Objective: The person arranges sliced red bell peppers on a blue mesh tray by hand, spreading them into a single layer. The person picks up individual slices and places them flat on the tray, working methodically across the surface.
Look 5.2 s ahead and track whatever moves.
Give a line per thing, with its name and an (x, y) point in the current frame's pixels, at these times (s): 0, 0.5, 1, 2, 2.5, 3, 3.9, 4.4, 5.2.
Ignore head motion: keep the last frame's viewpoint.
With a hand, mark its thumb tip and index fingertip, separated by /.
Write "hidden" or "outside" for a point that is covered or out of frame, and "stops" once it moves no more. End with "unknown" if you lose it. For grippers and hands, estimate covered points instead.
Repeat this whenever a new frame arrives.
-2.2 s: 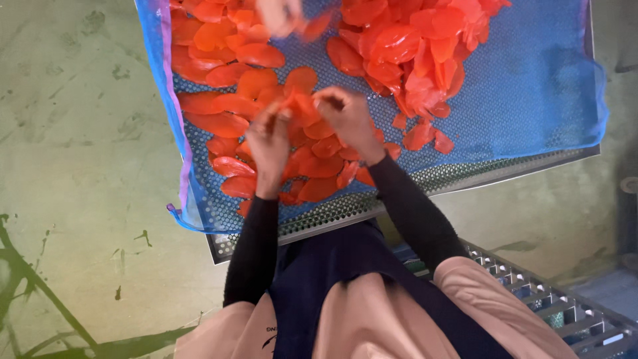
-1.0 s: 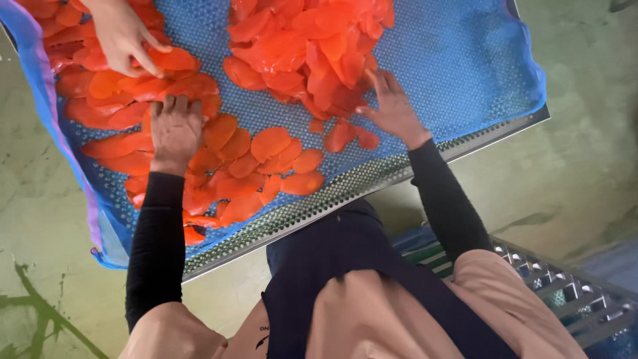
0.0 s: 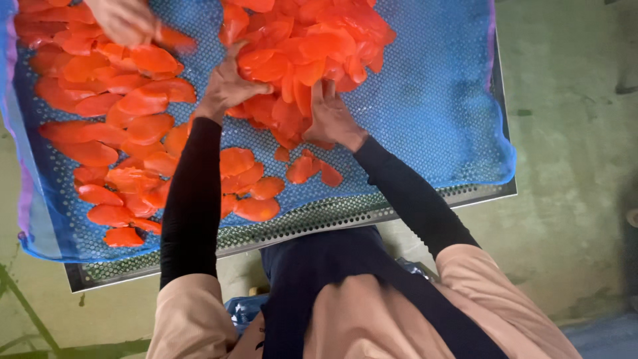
bunch of red slices: (296, 62) (362, 46) (405, 87) (409, 97) stops
long oval red slice: hidden hidden hidden hidden (265, 171) (264, 142) (254, 121) (254, 135) (254, 135)
left hand: (270, 90)/(248, 40) (366, 71)/(354, 42) (337, 114)/(297, 74) (296, 195)/(294, 175) (276, 185)/(279, 181) (297, 176)/(266, 145) (244, 140)/(251, 124) (321, 191)/(305, 157) (224, 119)/(207, 106)
right hand: (294, 136)/(309, 67) (357, 98)/(363, 49) (397, 109)/(393, 86) (348, 157)/(335, 134) (281, 167)/(269, 160) (280, 156)/(275, 137) (295, 192)/(286, 155) (304, 188)/(300, 169) (301, 139)/(307, 104)

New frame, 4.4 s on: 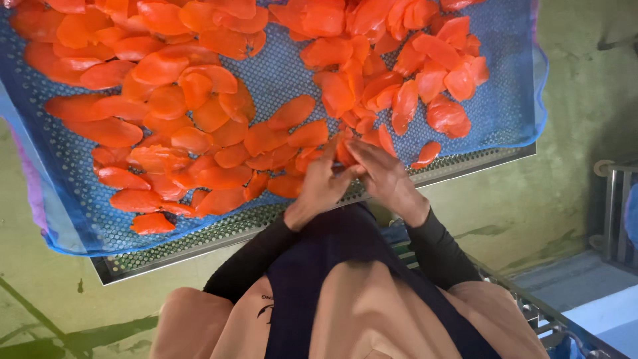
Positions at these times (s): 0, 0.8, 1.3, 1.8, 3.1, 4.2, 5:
oval red slice: hidden hidden (277, 73) (247, 66) hidden hidden hidden
oval red slice: hidden hidden hidden hidden (291, 63) (320, 73) (320, 73)
left hand: (364, 169)/(341, 133) (247, 92)/(227, 79) (292, 65)/(298, 71) (255, 76)/(248, 53) (298, 66)/(296, 53) (378, 137)/(376, 127) (390, 160)/(385, 156)
right hand: (348, 167)/(344, 147) (328, 112)/(337, 74) (301, 96)/(281, 67) (258, 79)/(253, 55) (309, 91)/(321, 95) (437, 95)/(450, 79) (380, 123)/(355, 117)

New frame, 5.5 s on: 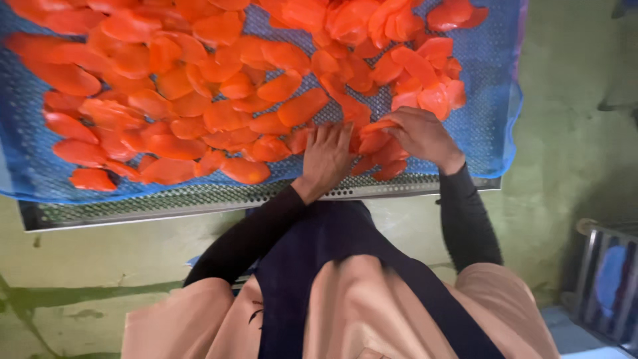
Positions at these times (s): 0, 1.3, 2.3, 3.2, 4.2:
small stack of red slices: (425, 135) (425, 135) (425, 135) (383, 144) (423, 144)
left hand: (353, 156)/(350, 122) (312, 165)/(291, 146) (332, 170)/(325, 160) (371, 164)/(362, 134) (366, 161)/(364, 161)
right hand: (387, 131)/(380, 122) (364, 155)/(360, 134) (373, 137)/(377, 98) (380, 139)/(386, 125) (419, 140)/(428, 134)

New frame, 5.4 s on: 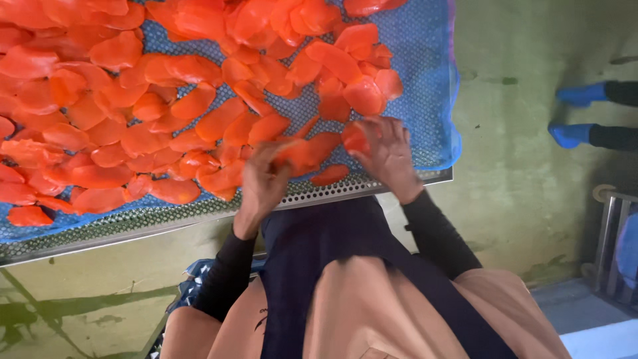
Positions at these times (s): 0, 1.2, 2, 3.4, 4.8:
small stack of red slices: (356, 138) (375, 152) (390, 124) (410, 137) hidden
left hand: (287, 163)/(297, 139) (368, 143)/(373, 147) (402, 142)/(399, 135) (395, 137)/(405, 125) (299, 126)/(302, 121)
right hand: (347, 151)/(356, 123) (393, 163)/(383, 155) (400, 148)/(409, 128) (443, 155)/(441, 137) (379, 113)/(370, 74)

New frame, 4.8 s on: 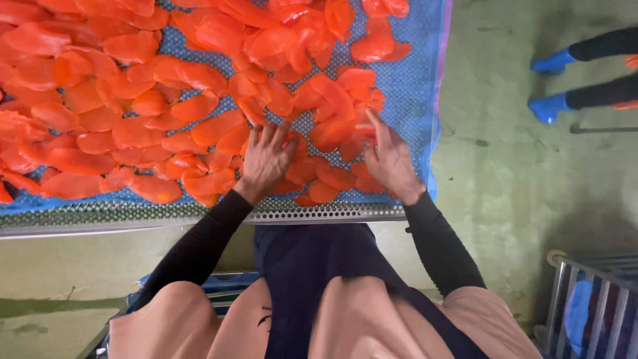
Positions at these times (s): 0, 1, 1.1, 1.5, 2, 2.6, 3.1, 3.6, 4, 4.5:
flat oval red slice: hidden (291, 148) (288, 145) (293, 144) (318, 152) (318, 152) (318, 152) hidden hidden hidden
rounded red slice: hidden hidden hidden hidden hidden (333, 98) (334, 95) (361, 123) (379, 131) hidden
broad red slice: hidden hidden hidden (356, 80) (356, 80) (356, 80) (377, 87) (401, 94) (395, 107) (387, 113)
left hand: (291, 145)/(294, 140) (286, 170)/(287, 166) (286, 169)/(282, 158) (283, 133)/(291, 126) (288, 140)/(282, 125) (300, 149)/(278, 126) (323, 110)/(311, 76) (359, 120)/(354, 111) (379, 132)/(374, 114) (353, 149)/(352, 123)
right hand: (365, 145)/(363, 109) (328, 146)/(322, 136) (325, 160)/(317, 152) (307, 135)/(316, 113) (352, 134)/(363, 130) (364, 153)/(377, 141) (347, 122)/(357, 93) (417, 102)/(411, 84) (382, 145)/(384, 129) (395, 136)/(385, 112)

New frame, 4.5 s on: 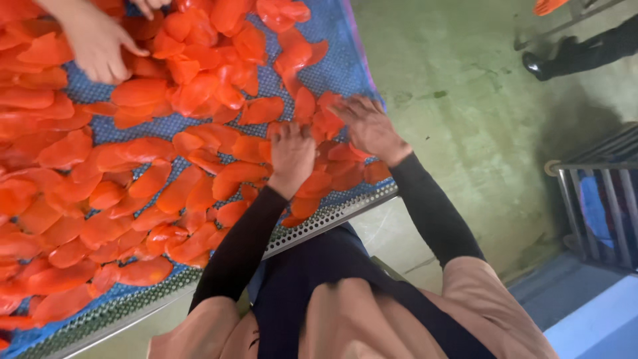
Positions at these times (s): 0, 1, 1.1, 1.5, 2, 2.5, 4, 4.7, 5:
broad red slice: (331, 108) (346, 113) (347, 111) hidden hidden hidden hidden hidden hidden
glossy red slice: (261, 111) (261, 111) (261, 111) (261, 111) (261, 111) (261, 111) (261, 111) (202, 156) (188, 145)
left hand: (317, 153)/(304, 130) (309, 134)/(306, 131) (306, 149)/(305, 143) (308, 166)/(306, 159) (272, 160)/(256, 134) (253, 152)/(242, 145) (218, 144)/(209, 135) (194, 152)/(193, 149) (194, 164)/(162, 140)
right hand: (348, 125)/(329, 108) (354, 126)/(355, 120) (352, 126)/(357, 116) (332, 136)/(330, 127) (296, 126)/(295, 112) (271, 160)/(257, 134) (268, 140)/(257, 122) (212, 157)/(190, 137) (202, 127)/(201, 126)

